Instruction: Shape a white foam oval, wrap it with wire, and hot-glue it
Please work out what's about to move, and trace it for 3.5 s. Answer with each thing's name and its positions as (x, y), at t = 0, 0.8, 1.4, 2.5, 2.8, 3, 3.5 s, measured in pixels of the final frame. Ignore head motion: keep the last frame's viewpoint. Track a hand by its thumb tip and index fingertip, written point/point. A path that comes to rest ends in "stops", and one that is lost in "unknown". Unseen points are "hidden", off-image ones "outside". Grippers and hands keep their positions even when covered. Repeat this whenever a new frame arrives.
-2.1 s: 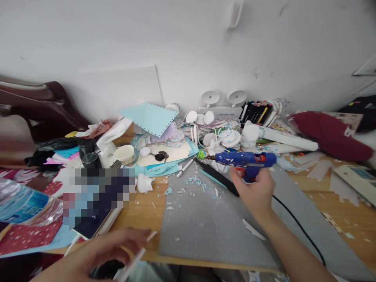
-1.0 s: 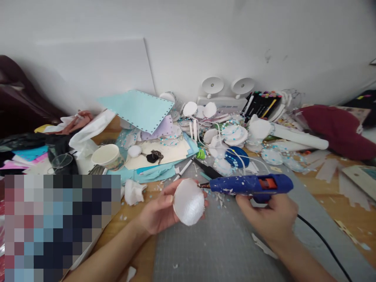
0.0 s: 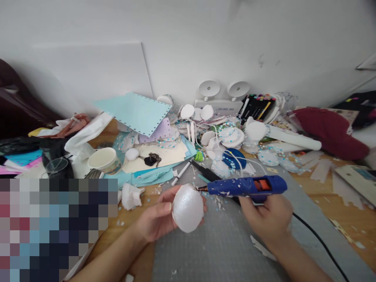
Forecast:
blue hot glue gun: (248, 188) (248, 192) (244, 202) (245, 209) (244, 208) (242, 207) (244, 205)
left hand: (173, 207)/(195, 191) (182, 214)/(197, 193) (184, 212)/(195, 192) (176, 195)/(193, 186) (176, 197)/(193, 186) (178, 198)/(192, 186) (183, 209)/(195, 193)
right hand: (242, 188)/(253, 204) (240, 191)/(246, 196) (238, 197)/(238, 197) (233, 197)/(238, 200) (235, 200)/(237, 198) (235, 199)/(236, 198) (235, 196)/(237, 197)

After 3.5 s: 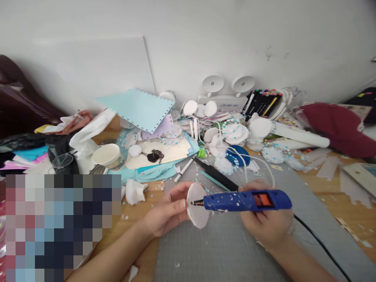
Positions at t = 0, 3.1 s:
blue hot glue gun: (248, 201) (168, 234)
left hand: (186, 204)/(198, 189) outside/(194, 272)

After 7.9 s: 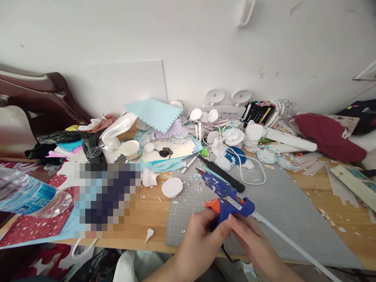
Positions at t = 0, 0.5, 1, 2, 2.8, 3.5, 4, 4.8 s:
blue hot glue gun: (228, 197) (291, 181) (330, 153) hidden (241, 167) (239, 174) (240, 176) (237, 181)
white foam oval: (172, 187) (173, 187) (175, 188) (189, 171) (190, 169) (193, 174) stops
long translucent glue stick: (297, 247) (357, 216) hidden hidden hidden (273, 171) (273, 175) (271, 179)
left hand: (235, 220)/(234, 231) (169, 184)/(167, 176) (173, 186)/(171, 181) (181, 160)/(195, 161) (182, 164)/(193, 158) (184, 172)/(198, 162) (185, 174)/(198, 162) (187, 176)/(198, 164)
right hand: (229, 215)/(213, 205) (292, 194)/(275, 197) (283, 153)/(293, 163) unknown

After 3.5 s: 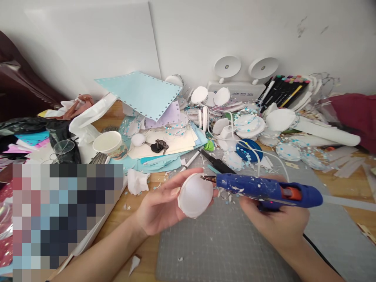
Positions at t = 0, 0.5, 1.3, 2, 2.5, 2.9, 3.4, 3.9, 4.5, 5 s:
blue hot glue gun: (269, 192) (269, 195) (265, 203) (280, 204) (267, 208) (263, 208) (263, 205) (261, 209) (264, 214) (270, 215)
white foam oval: (196, 195) (196, 196) (197, 197) (191, 188) (186, 186) (184, 185) (183, 185) (186, 186) (200, 198) (200, 202)
long translucent glue stick: (351, 203) (347, 209) (344, 216) (357, 211) (347, 210) (346, 211) (346, 210) (346, 212) (348, 220) (353, 222)
left hand: (181, 190)/(202, 170) (182, 195)/(203, 171) (185, 196)/(202, 173) (177, 184)/(197, 167) (165, 174)/(194, 165) (162, 173)/(193, 165) (161, 173)/(192, 164) (166, 174)/(195, 165) (188, 192)/(206, 177) (189, 194)/(206, 180)
right hand: (246, 189)/(250, 191) (242, 193)/(251, 198) (239, 196)/(249, 199) (243, 197)/(256, 199) (241, 200)/(250, 206) (241, 200)/(251, 207) (243, 197)/(250, 205) (242, 200)/(249, 207) (242, 203)/(247, 209) (242, 204)/(252, 210)

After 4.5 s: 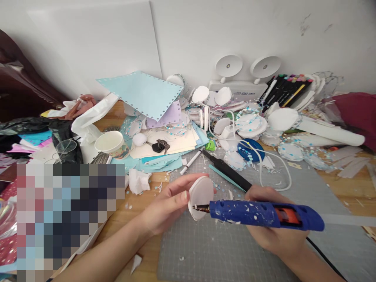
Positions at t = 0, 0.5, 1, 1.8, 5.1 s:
blue hot glue gun: (266, 215) (272, 216) (271, 217) (274, 219) (356, 214)
white foam oval: (201, 198) (201, 202) (202, 203) (200, 200) (175, 205)
long translucent glue stick: (351, 221) (356, 224) (355, 224) (359, 228) outside
left hand: (189, 192)/(207, 177) (190, 194)/(208, 180) (190, 196)/(208, 183) (186, 189)/(206, 179) (148, 189)/(197, 183)
right hand: (243, 203)/(248, 209) (244, 204)/(253, 210) (243, 205)/(252, 209) (241, 205)/(253, 210) (282, 174)/(267, 169)

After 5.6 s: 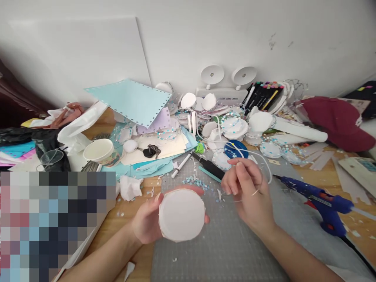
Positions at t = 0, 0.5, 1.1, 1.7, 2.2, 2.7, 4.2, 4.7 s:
white foam oval: (182, 215) (187, 212) (189, 192) (191, 196) (192, 202) (193, 209) (191, 200) (192, 202)
thin curved metal wire: (246, 188) (245, 195) (250, 197) (221, 193) (215, 192) (213, 195) (215, 192) (215, 192)
left hand: (162, 193)/(202, 193) (169, 210)/(199, 187) (183, 211)/(187, 173) (190, 224)/(183, 179) (187, 223)/(186, 183) (188, 232)/(189, 189) (195, 236)/(186, 182) (196, 237)/(189, 185)
right hand: (239, 164)/(231, 164) (225, 171)/(219, 171) (222, 176)/(221, 175) (219, 188)/(207, 177) (218, 190)/(206, 176) (216, 190)/(204, 176) (215, 185)/(206, 177) (216, 186)/(207, 177)

